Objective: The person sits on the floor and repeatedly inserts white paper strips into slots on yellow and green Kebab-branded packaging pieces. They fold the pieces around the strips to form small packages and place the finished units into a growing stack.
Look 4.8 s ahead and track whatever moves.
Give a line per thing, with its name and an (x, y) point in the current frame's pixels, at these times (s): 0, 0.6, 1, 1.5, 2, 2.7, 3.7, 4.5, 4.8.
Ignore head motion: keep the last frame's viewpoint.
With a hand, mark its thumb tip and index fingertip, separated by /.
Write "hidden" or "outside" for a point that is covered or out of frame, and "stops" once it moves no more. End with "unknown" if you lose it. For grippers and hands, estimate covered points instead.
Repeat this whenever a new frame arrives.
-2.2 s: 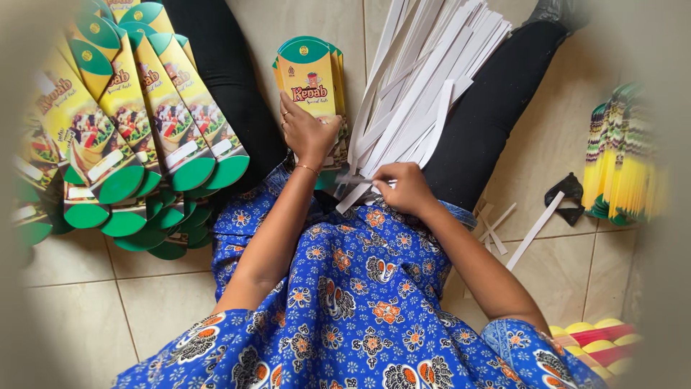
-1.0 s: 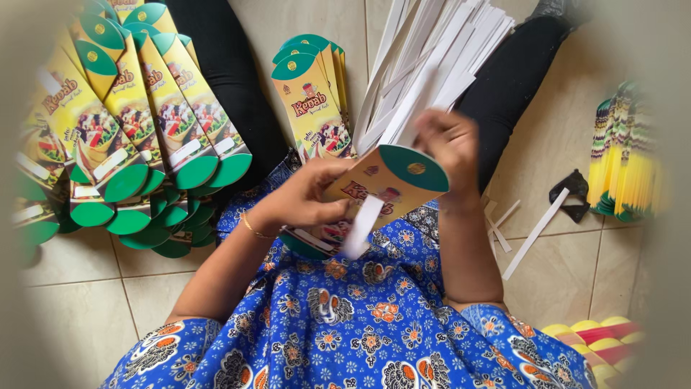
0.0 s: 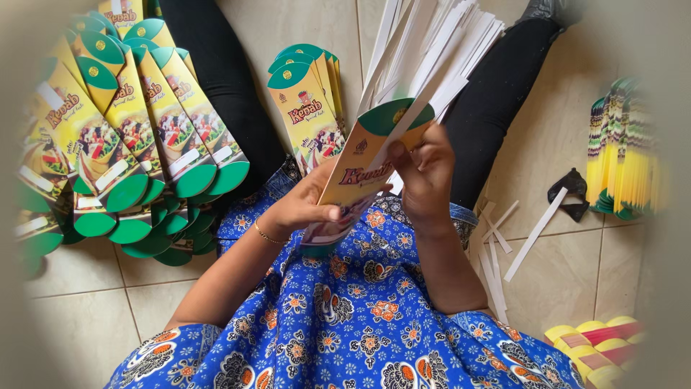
yellow and green Kebab sleeve: (362, 173) (364, 191) (349, 163) (92, 147) (67, 98) (67, 98) hidden hidden hidden
yellow and green Kebab sleeve: (309, 122) (309, 122) (309, 122) (309, 122) (309, 122) (352, 103) (311, 135) (331, 162) (337, 162)
white paper strip: (405, 121) (368, 133) (341, 135) hidden hidden hidden hidden hidden hidden
white paper strip: hidden hidden hidden hidden (367, 196) (393, 171) (343, 167) (380, 202) (416, 163)
left hand: (343, 216)/(367, 158) (362, 153)/(362, 142) (340, 150)/(344, 143) (88, 115)/(86, 112) (342, 133)/(301, 95) (353, 106)/(347, 94) (324, 168)/(333, 137) (314, 202)/(358, 153) (336, 196)/(309, 105)
right hand: (394, 146)/(397, 138) (393, 153)/(382, 160) (374, 163)/(372, 176) (358, 195)/(355, 189) (378, 195)/(376, 194) (397, 172)/(397, 169) (358, 156)/(357, 146) (437, 109)/(443, 89) (387, 153)/(400, 142)

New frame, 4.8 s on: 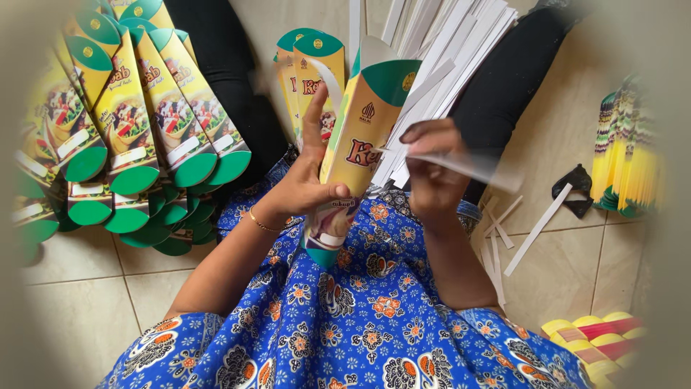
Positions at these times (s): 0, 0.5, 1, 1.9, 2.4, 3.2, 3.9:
yellow and green Kebab sleeve: (356, 160) (358, 176) (370, 169) (154, 135) (81, 142) stops
yellow and green Kebab sleeve: (314, 95) (314, 95) (314, 95) (314, 95) (320, 106) (350, 134) (341, 170)
white paper strip: (432, 160) (368, 118) (390, 112) (96, 81) (60, 94) stops
white paper strip: hidden hidden hidden (381, 131) (394, 140) (362, 161) (353, 194)
left hand: (344, 192)/(317, 94) (372, 132)/(372, 122) (376, 145)/(375, 150) (88, 88)/(99, 88) (336, 115)/(283, 70) (328, 159)/(346, 132) (325, 180)/(340, 130)
right hand: (400, 148)/(415, 136) (394, 133)/(379, 129) (410, 134)/(395, 144) (320, 198)/(323, 196) (361, 180)/(358, 175) (371, 163)/(375, 144) (386, 150)/(382, 137)

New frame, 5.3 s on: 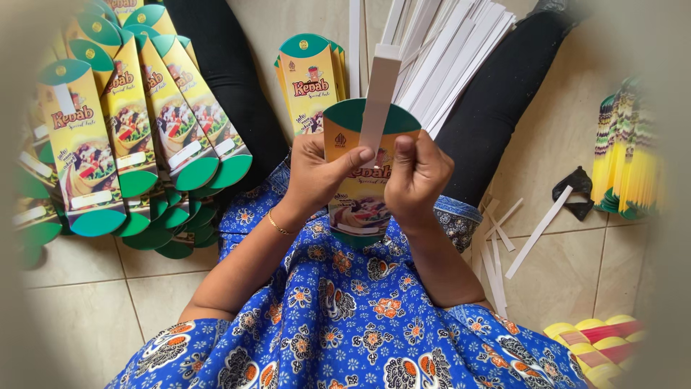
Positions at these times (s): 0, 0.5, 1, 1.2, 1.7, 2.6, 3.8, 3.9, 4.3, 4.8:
yellow and green Kebab sleeve: (365, 173) (357, 171) (93, 145) (52, 125) stops
yellow and green Kebab sleeve: (311, 104) (311, 104) (311, 104) (311, 104) (331, 110) (361, 214) (364, 178) (365, 181) (368, 185) (271, 138)
white paper strip: (377, 108) (353, 143) (72, 98) (50, 95) hidden hidden hidden hidden hidden hidden
white paper strip: hidden hidden (374, 176) (381, 132) (362, 155) (370, 228) (384, 90) (387, 92) (377, 137) (234, 95)
left hand: (367, 150)/(369, 149) (351, 158)/(351, 161) (102, 115)/(46, 103) (308, 132)/(236, 80) (321, 116)/(319, 104) (352, 217)/(366, 208) (365, 145)/(364, 137) (373, 136)/(372, 145) (376, 135)/(373, 140) (244, 116)/(245, 103)
right hand: (401, 140)/(391, 146) (393, 146)/(387, 158) (373, 210)/(353, 196) (368, 205)/(360, 200) (373, 152)/(370, 163) (399, 130)/(396, 137) (388, 135)/(385, 155) (406, 135)/(398, 160) (412, 145)/(402, 166) (322, 218)/(323, 225)

